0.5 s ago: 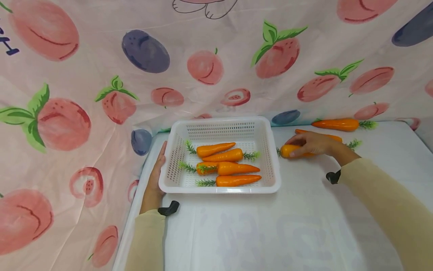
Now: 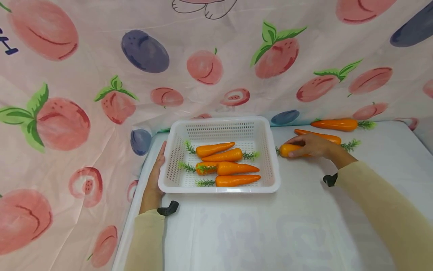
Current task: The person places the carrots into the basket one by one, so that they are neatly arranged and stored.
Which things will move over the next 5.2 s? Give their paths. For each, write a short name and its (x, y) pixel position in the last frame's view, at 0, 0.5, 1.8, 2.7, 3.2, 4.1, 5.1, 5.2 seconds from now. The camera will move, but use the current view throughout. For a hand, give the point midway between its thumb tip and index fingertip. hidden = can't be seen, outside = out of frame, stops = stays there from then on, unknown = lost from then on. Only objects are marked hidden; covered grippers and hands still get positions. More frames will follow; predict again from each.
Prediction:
yellow-orange toy carrot: (298, 151) (298, 151) (300, 151) (307, 143) (303, 137) (285, 131) (257, 127) (254, 127)
right hand: (287, 150) (286, 150) (289, 148) (295, 133) (290, 128) (270, 123) (243, 121) (240, 121)

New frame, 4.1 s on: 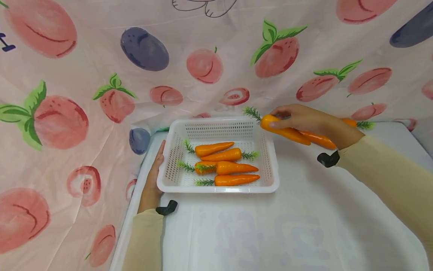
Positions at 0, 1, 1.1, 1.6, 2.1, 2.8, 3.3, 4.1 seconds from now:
yellow-orange toy carrot: (284, 130) (257, 126) (254, 126) (241, 130) (237, 131) (236, 133) (236, 134) (233, 152)
right hand: (269, 123) (243, 121) (240, 121) (228, 124) (223, 126) (223, 128) stops

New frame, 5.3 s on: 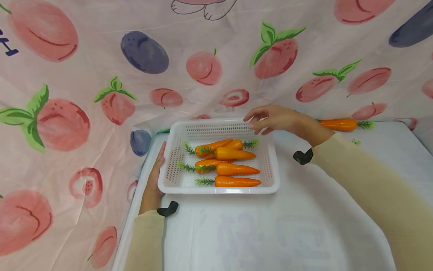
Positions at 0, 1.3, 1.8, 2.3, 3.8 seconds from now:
right hand: (247, 125) (298, 118) (312, 123) (323, 126) (319, 142)

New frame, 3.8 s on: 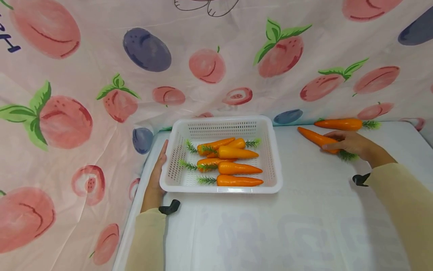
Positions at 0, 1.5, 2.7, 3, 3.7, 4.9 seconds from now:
orange toy carrot: (321, 140) (322, 136) (315, 130) (312, 129) (291, 129) (264, 129)
right hand: (323, 142) (325, 138) (318, 132) (314, 130) (295, 131) (269, 130)

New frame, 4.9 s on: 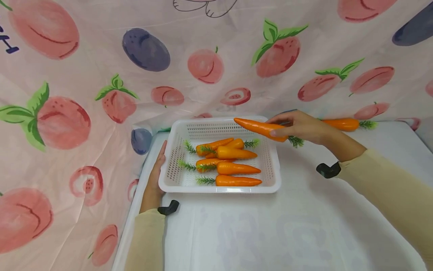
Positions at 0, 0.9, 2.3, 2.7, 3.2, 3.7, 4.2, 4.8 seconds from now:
orange toy carrot: (262, 129) (244, 133) (238, 143) (232, 164) stops
right hand: (267, 129) (251, 134) (248, 136) (248, 135) (254, 133) (268, 130) (287, 124) (310, 116)

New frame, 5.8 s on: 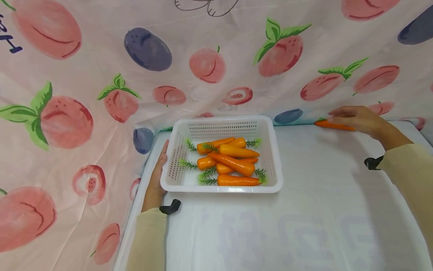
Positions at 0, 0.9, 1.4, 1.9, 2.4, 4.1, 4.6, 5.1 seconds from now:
orange toy carrot: (338, 126) (339, 123) (339, 133) (341, 141) (340, 143) (328, 140) (319, 139) (303, 136)
right hand: (329, 117) (339, 122) (338, 130) (338, 142) (341, 145) (326, 142) (317, 142) (302, 138)

